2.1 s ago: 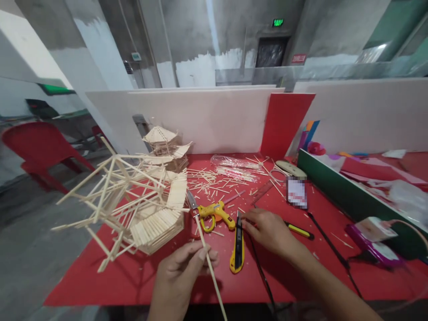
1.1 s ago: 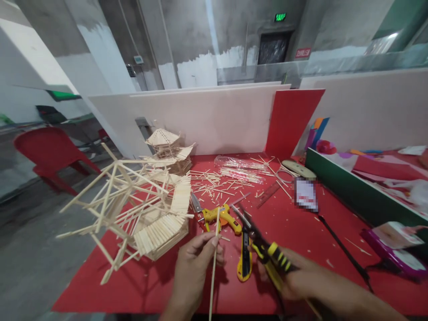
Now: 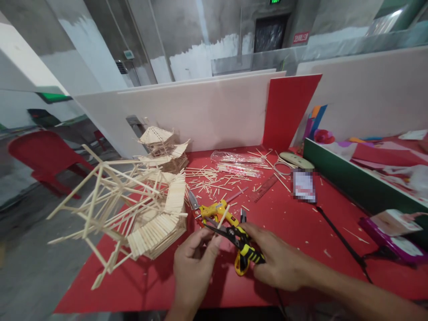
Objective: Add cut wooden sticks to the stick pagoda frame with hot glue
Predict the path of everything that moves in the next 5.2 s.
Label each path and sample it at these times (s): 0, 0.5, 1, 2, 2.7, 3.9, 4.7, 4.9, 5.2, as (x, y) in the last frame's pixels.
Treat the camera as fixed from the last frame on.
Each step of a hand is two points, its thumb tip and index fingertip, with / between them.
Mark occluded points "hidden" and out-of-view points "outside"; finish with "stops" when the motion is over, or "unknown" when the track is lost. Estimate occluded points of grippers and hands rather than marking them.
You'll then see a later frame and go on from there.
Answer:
long wooden stick: (216, 234) (223, 231) (225, 235) (217, 236) hidden hidden hidden hidden hidden
short cut wooden stick: hidden hidden hidden hidden hidden (143, 303) (118, 267) (120, 261) (122, 259)
yellow and black snips: (245, 247) (247, 246) (249, 250) (264, 259) (255, 282) (297, 236) stops
open stick pagoda frame: (132, 210) (132, 210) (132, 210) (132, 210) (132, 210) (132, 210) (128, 221) stops
left hand: (218, 237)/(220, 239) (224, 235)/(228, 252) (227, 239)/(226, 258) (218, 237)/(224, 248) (223, 247)/(220, 231) (142, 295)/(149, 292) (108, 279)/(123, 264) (117, 273)/(126, 256) (119, 275)/(127, 257)
right hand: (255, 267)/(237, 241) (260, 265)/(240, 244) (266, 272)/(237, 236) (286, 303)/(247, 273) outside (164, 314)/(147, 318) (126, 279)/(112, 277) (125, 278)/(116, 274) (126, 276)/(119, 271)

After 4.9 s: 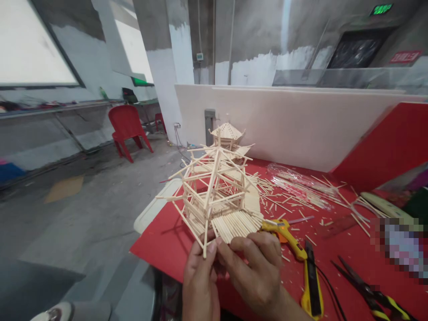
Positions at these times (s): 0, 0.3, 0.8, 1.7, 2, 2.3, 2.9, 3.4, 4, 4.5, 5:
short cut wooden stick: (216, 232) (216, 231) (216, 230) (218, 234) (218, 234) (218, 234) (218, 233) (216, 228) (217, 231) (220, 238) (218, 251)
yellow hot glue gun: (282, 232) (282, 232) (282, 232) (282, 232) (282, 232) (282, 232) (282, 232) (282, 232) (280, 229) (278, 230) (328, 218)
left hand: (217, 242)/(211, 229) (216, 244)/(211, 230) (217, 242)/(214, 231) (218, 241)/(213, 229) (218, 240)/(213, 229) (219, 240)/(214, 229) (221, 238)/(214, 225) (225, 235)/(216, 231) (226, 236)/(215, 230) (227, 241)/(216, 236) (227, 257)/(220, 250)
right hand: (226, 251)/(218, 242) (226, 250)/(218, 241) (224, 248)/(219, 242) (226, 247)/(224, 233) (227, 247)/(225, 234) (227, 248)/(226, 234) (227, 250)/(226, 237) (255, 279)/(252, 263) (305, 247)/(303, 243) (291, 245)/(287, 243) (324, 247)/(324, 244)

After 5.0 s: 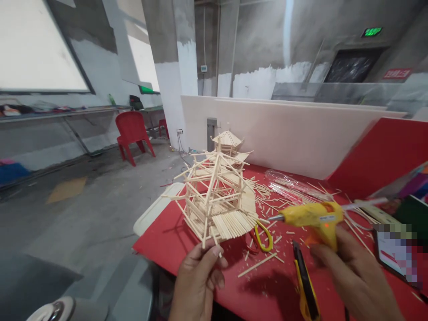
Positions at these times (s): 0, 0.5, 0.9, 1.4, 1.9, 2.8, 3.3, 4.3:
short cut wooden stick: (216, 243) (216, 243) (212, 239) (213, 238) (210, 237) (209, 236) (208, 237) (224, 242)
yellow hot glue gun: (314, 217) (252, 209) (243, 211) (238, 210) (237, 210) (231, 212) (235, 217) (271, 225)
left hand: (224, 247)/(218, 243) (221, 244)/(216, 247) (216, 238)/(215, 248) (217, 239)/(214, 252) (218, 240)/(213, 247) (217, 241)/(214, 249) (215, 242)/(213, 250) (219, 235)/(215, 248)
right hand: (310, 241)/(312, 240) (252, 221)/(269, 222) (250, 219)/(255, 213) (248, 220)/(247, 210) (247, 219)/(246, 209) (245, 216)/(242, 209) (249, 221)/(251, 218) (280, 237)/(292, 235)

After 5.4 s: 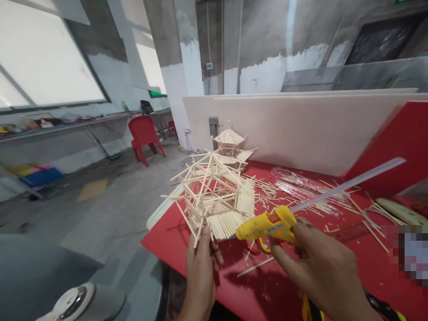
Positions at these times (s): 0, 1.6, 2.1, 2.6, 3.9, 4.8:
yellow hot glue gun: (270, 226) (318, 229) (310, 239) (321, 243) (276, 215) (278, 218)
open stick pagoda frame: (211, 198) (209, 198) (210, 198) (215, 204) (219, 208) (216, 206)
left hand: (211, 225)/(212, 236) (200, 239)/(195, 231) (207, 241)/(202, 229) (223, 262)/(217, 246) (217, 252)/(216, 242) (208, 250)/(207, 236)
right hand: (277, 237)/(286, 233) (315, 250)/(314, 244) (313, 256)/(311, 247) (322, 260)/(322, 251) (271, 214)/(276, 212) (264, 214)/(260, 212)

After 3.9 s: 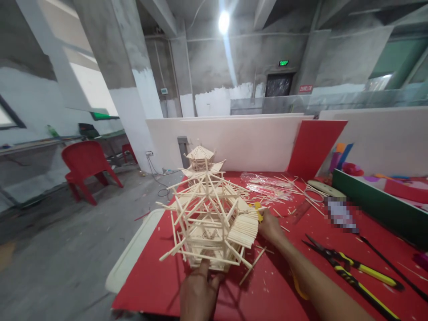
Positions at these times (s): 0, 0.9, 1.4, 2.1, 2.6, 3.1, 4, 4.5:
yellow hot glue gun: (257, 212) (262, 213) (262, 204) (341, 199) (309, 202) (290, 196) (285, 202) (285, 202)
open stick pagoda frame: (209, 223) (205, 221) (195, 220) (201, 212) stops
left hand: (217, 271)/(213, 262) (207, 274)/(202, 259) (209, 278)/(200, 260) (262, 269)/(267, 269) (274, 252)/(279, 253) (270, 248)/(275, 248) (268, 251)/(273, 253) (259, 251)/(263, 251)
right hand: (253, 214)/(256, 211) (249, 214)/(245, 214) (248, 208)/(247, 207) (329, 210)/(319, 214) (297, 213)/(296, 213) (284, 207)/(286, 204) (310, 209)/(314, 205) (273, 217)/(273, 218)

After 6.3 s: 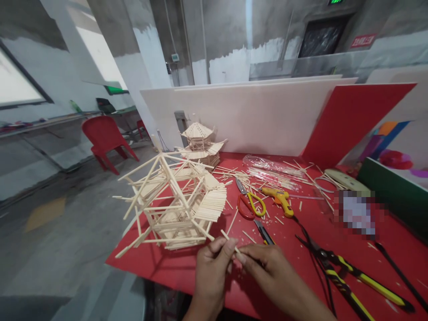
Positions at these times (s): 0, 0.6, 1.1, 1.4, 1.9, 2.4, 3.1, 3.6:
long wooden stick: (235, 249) (241, 238) (228, 233) (224, 231) (221, 227) (232, 225) (241, 239) (247, 242)
left hand: (233, 238)/(236, 245) (222, 237)/(216, 248) (208, 232)/(199, 240) (206, 227)/(201, 239) (205, 227)/(200, 238) (219, 240)/(218, 247) (247, 240)/(243, 233) (246, 241)/(249, 239)
right hand: (238, 257)/(240, 272) (257, 247)/(255, 248) (244, 243)/(240, 238) (241, 241)/(237, 238) (238, 234)/(233, 230) (251, 233)/(246, 234) (244, 192)/(245, 191) unknown

